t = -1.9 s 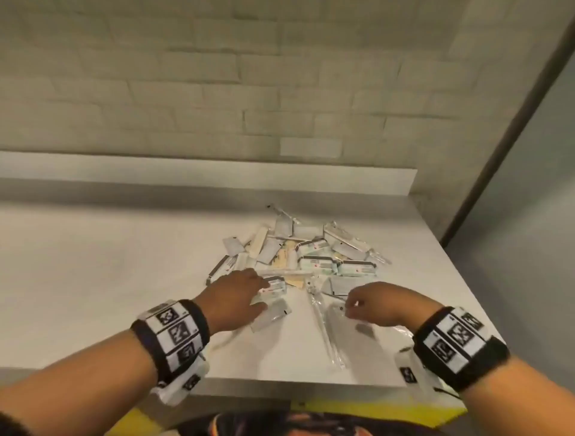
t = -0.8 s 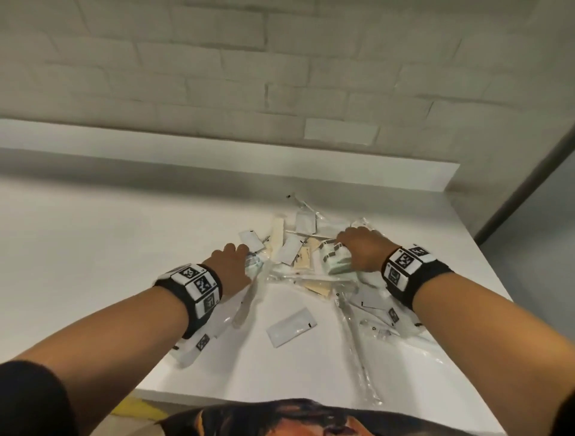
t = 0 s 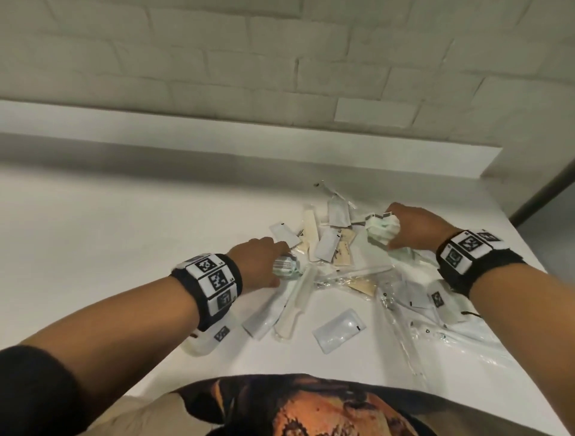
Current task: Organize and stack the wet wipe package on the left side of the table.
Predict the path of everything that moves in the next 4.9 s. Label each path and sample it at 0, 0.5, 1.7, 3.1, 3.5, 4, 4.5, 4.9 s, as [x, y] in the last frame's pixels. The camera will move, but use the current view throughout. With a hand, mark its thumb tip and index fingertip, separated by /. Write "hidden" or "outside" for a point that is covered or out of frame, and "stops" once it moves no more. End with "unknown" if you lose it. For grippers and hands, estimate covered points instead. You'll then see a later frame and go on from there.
teal wet wipe pack: [287, 266] [215, 248] [220, 245] [232, 254] stops
teal wet wipe pack: [382, 234] [250, 278] [195, 265] stops
teal wet wipe pack: hidden hidden hidden [281, 220] [247, 237] stops
teal wet wipe pack: [381, 222] [251, 266] hidden [296, 252] [291, 250] [286, 249] [282, 247] [254, 213]
left hand: [279, 278]/[288, 253] [209, 268]/[210, 241] [211, 234]/[222, 231] [224, 247]/[233, 241] [224, 248]/[221, 242] [235, 239]/[244, 232] [229, 249]/[237, 235] [231, 247]/[239, 234]
right hand: [388, 250]/[385, 220] [274, 278]/[260, 258] [257, 250]/[258, 260] [276, 225]/[286, 216] [247, 229]/[246, 227] [283, 263]/[293, 239] [284, 231]/[283, 236] [261, 224]/[259, 206]

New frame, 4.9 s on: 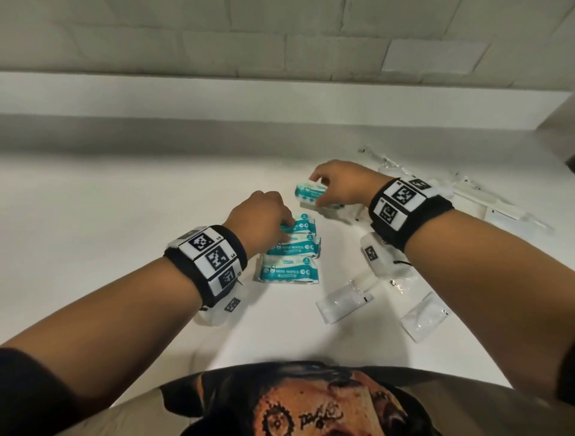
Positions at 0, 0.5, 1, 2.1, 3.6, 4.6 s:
teal wet wipe pack: [294, 246] [294, 246] [294, 246] [294, 246] [287, 154] [277, 152]
teal wet wipe pack: [287, 271] [287, 271] [287, 271] [287, 271] [285, 153] [274, 155]
teal wet wipe pack: [301, 225] [301, 225] [301, 225] [301, 225] [290, 143] [277, 139]
teal wet wipe pack: [311, 192] [302, 206] [302, 206] [302, 206] [277, 129] [278, 126]
teal wet wipe pack: [396, 230] [396, 230] [359, 242] [292, 190] [275, 116] [279, 115]
left hand: [291, 234]/[295, 218] [288, 234]/[293, 222] [289, 236]/[292, 223] [288, 236]/[293, 221] [281, 180]/[287, 139] [245, 94]/[266, 110]
right hand: [319, 204]/[311, 182] [369, 201]/[370, 196] [346, 238]/[343, 228] [313, 189]/[299, 177] [290, 134]/[285, 130] [305, 108]/[296, 120]

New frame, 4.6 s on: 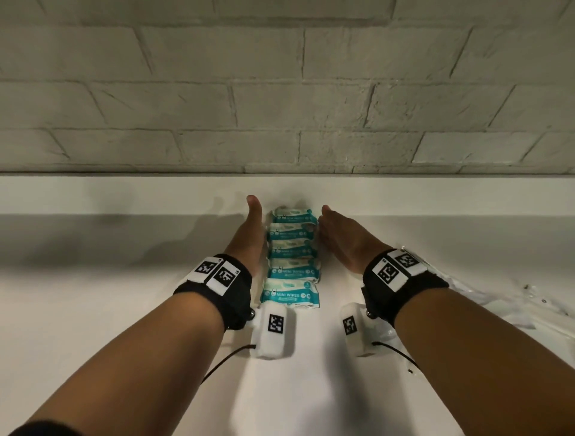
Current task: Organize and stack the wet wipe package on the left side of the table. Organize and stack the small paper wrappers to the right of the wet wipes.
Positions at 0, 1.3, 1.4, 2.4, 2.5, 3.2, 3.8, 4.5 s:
left hand: [253, 198]/[277, 216] [248, 229]/[300, 243] [250, 228]/[300, 243] [263, 195]/[294, 230] [286, 206]/[279, 216] [308, 305]/[308, 249] outside outside
right hand: [324, 210]/[315, 227] [303, 317]/[302, 256] [306, 310]/[304, 244] [312, 246]/[309, 220] [315, 242]/[309, 216] [350, 248]/[331, 223] outside outside/[543, 419]

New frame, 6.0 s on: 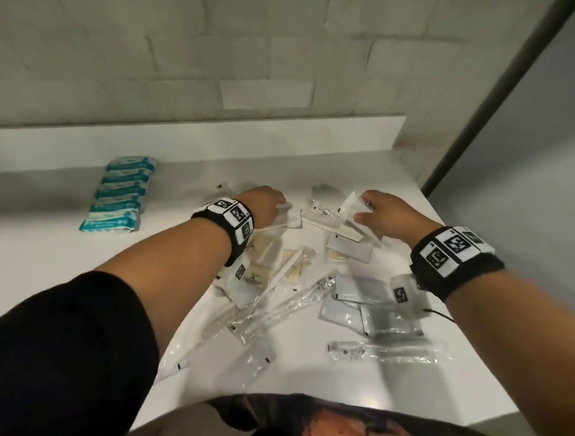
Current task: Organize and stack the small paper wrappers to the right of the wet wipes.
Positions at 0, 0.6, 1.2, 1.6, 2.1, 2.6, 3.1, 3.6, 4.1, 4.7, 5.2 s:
bunch of white paper sachets: [287, 216] [284, 216] [261, 207] [343, 253] [369, 280] [290, 264] [209, 273] [162, 267] [108, 283] [156, 254] [196, 240]
small bunch of white paper sachets: [356, 207] [352, 247] [390, 259] [399, 312] [396, 294] [349, 314] [319, 274] hidden hidden [233, 225] [284, 237]
left hand: [281, 210]/[282, 200] [276, 209]/[273, 207] [263, 197]/[254, 204] [362, 234]/[350, 231] [361, 305]/[362, 264] [313, 280]/[283, 248] [225, 257]/[233, 253] [175, 259]/[195, 259] [112, 252]/[163, 259] [174, 256]/[193, 252] [217, 242]/[226, 246]
right hand: [354, 215]/[357, 207] [353, 265]/[349, 234] [388, 276]/[399, 272] [405, 332]/[405, 310] [408, 313]/[401, 277] [366, 331]/[359, 307] [336, 296]/[323, 271] [161, 274]/[194, 235] [118, 297]/[107, 251] [239, 244]/[261, 238] [294, 254]/[291, 231]

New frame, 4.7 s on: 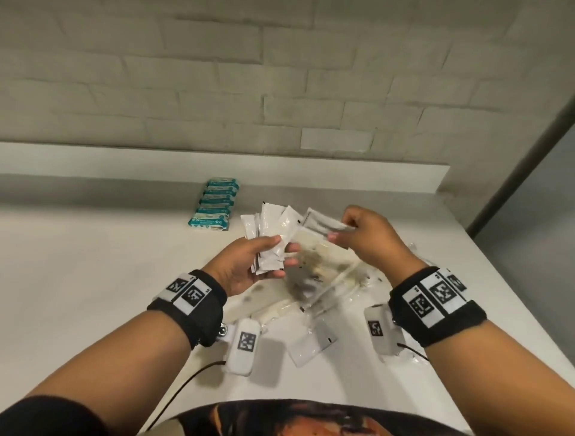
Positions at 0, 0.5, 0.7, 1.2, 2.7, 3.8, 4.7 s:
bunch of white paper sachets: [270, 236] [292, 233] [298, 232] [294, 225] [265, 205] [295, 219] [271, 201]
small bunch of white paper sachets: [323, 223] [357, 239] [334, 248] [316, 224] [342, 198] [335, 200] [337, 219]
left hand: [282, 238]/[294, 238] [307, 236]/[310, 242] [315, 235]/[319, 239] [308, 238]/[311, 227] [286, 213]/[286, 206] [306, 217]/[316, 212] [296, 210]/[297, 203]
right hand: [325, 238]/[344, 234] [363, 253]/[363, 235] [346, 245]/[342, 221] [320, 239]/[320, 216] [353, 194]/[365, 191] [327, 204]/[329, 189] [329, 217]/[322, 209]

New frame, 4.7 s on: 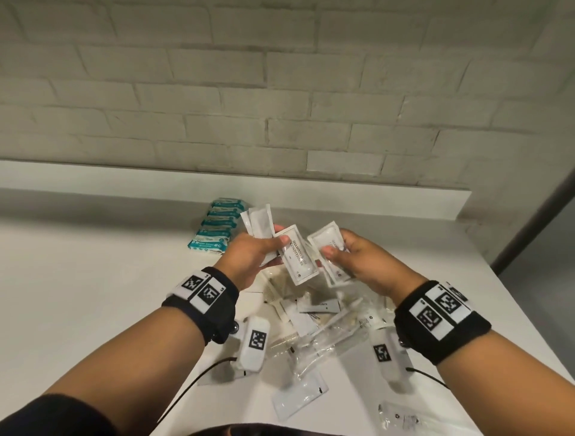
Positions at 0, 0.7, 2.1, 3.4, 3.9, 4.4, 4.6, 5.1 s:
bunch of white paper sachets: [261, 229] [286, 249] [284, 230] [299, 256] [289, 250] [294, 260] [293, 260] [279, 251]
small bunch of white paper sachets: [330, 253] [329, 232] [323, 262] hidden hidden hidden hidden hidden
left hand: [288, 239]/[289, 232] [300, 257]/[308, 255] [282, 237]/[283, 241] [301, 238]/[316, 244] [288, 213]/[315, 231] [308, 235]/[319, 242] [305, 238]/[321, 243] [283, 236]/[287, 233]
right hand: [321, 250]/[314, 240] [315, 242]/[316, 216] [321, 281]/[316, 263] [289, 249]/[314, 217] [286, 287]/[292, 252] [285, 299]/[293, 198] [285, 296]/[288, 199] [280, 283]/[308, 218]

